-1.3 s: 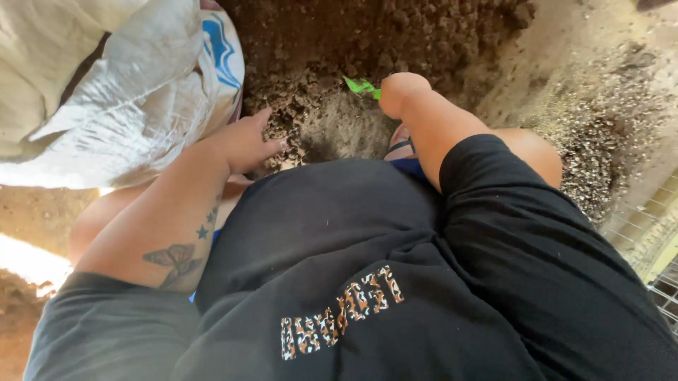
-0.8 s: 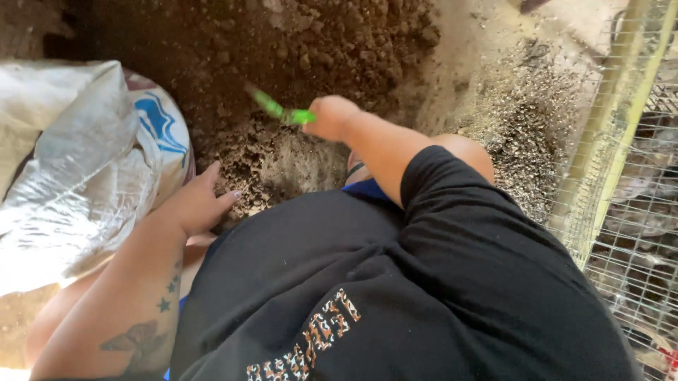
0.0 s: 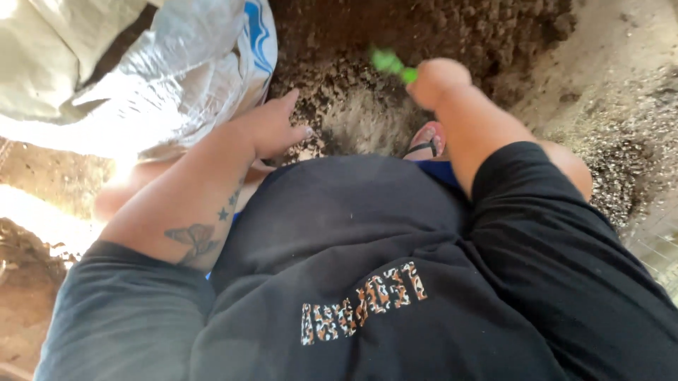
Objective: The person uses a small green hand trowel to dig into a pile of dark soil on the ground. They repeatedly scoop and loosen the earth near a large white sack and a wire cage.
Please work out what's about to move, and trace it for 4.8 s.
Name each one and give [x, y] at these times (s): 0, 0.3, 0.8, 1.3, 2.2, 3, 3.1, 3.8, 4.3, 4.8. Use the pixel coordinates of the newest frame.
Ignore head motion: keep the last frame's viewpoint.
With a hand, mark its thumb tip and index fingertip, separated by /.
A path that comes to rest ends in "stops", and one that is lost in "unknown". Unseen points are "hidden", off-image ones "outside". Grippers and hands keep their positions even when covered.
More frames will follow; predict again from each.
small green hand trowel: [394, 67] [372, 82] [381, 73] [338, 133] [399, 113] [362, 93] [351, 126] [425, 29] [387, 130] [426, 29]
left hand: [308, 129]/[296, 87] [308, 132]/[295, 87] [303, 132]/[290, 88] [310, 134]/[300, 93] [312, 140]/[302, 102] [311, 140]/[303, 103] [311, 141]/[303, 104] [313, 141]/[307, 102] [316, 142]/[303, 112] [309, 140]/[301, 107]
right hand: [408, 85]/[425, 85] [389, 97]/[404, 84] [398, 83]/[413, 74] [359, 134]/[374, 138] [418, 120]/[434, 109] [382, 104]/[397, 104] [371, 133]/[385, 130] [431, 40]/[450, 33] [407, 133]/[419, 125] [436, 50]/[456, 48]

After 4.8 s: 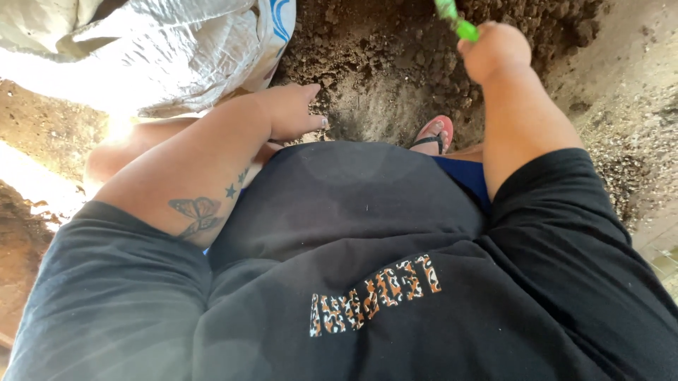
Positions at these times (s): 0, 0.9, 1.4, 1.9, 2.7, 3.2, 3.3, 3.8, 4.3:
small green hand trowel: [453, 17] [424, 64] [420, 43] [457, 65] [393, 96] [433, 53] [438, 35] outside [360, 132]
right hand: [462, 40]/[481, 40] [435, 76]/[457, 70] [440, 66]/[458, 49] [470, 75]/[491, 75] [412, 103]/[422, 85] [450, 65]/[466, 63] [453, 52]/[470, 50] outside/[482, 6] [382, 136]/[387, 125]

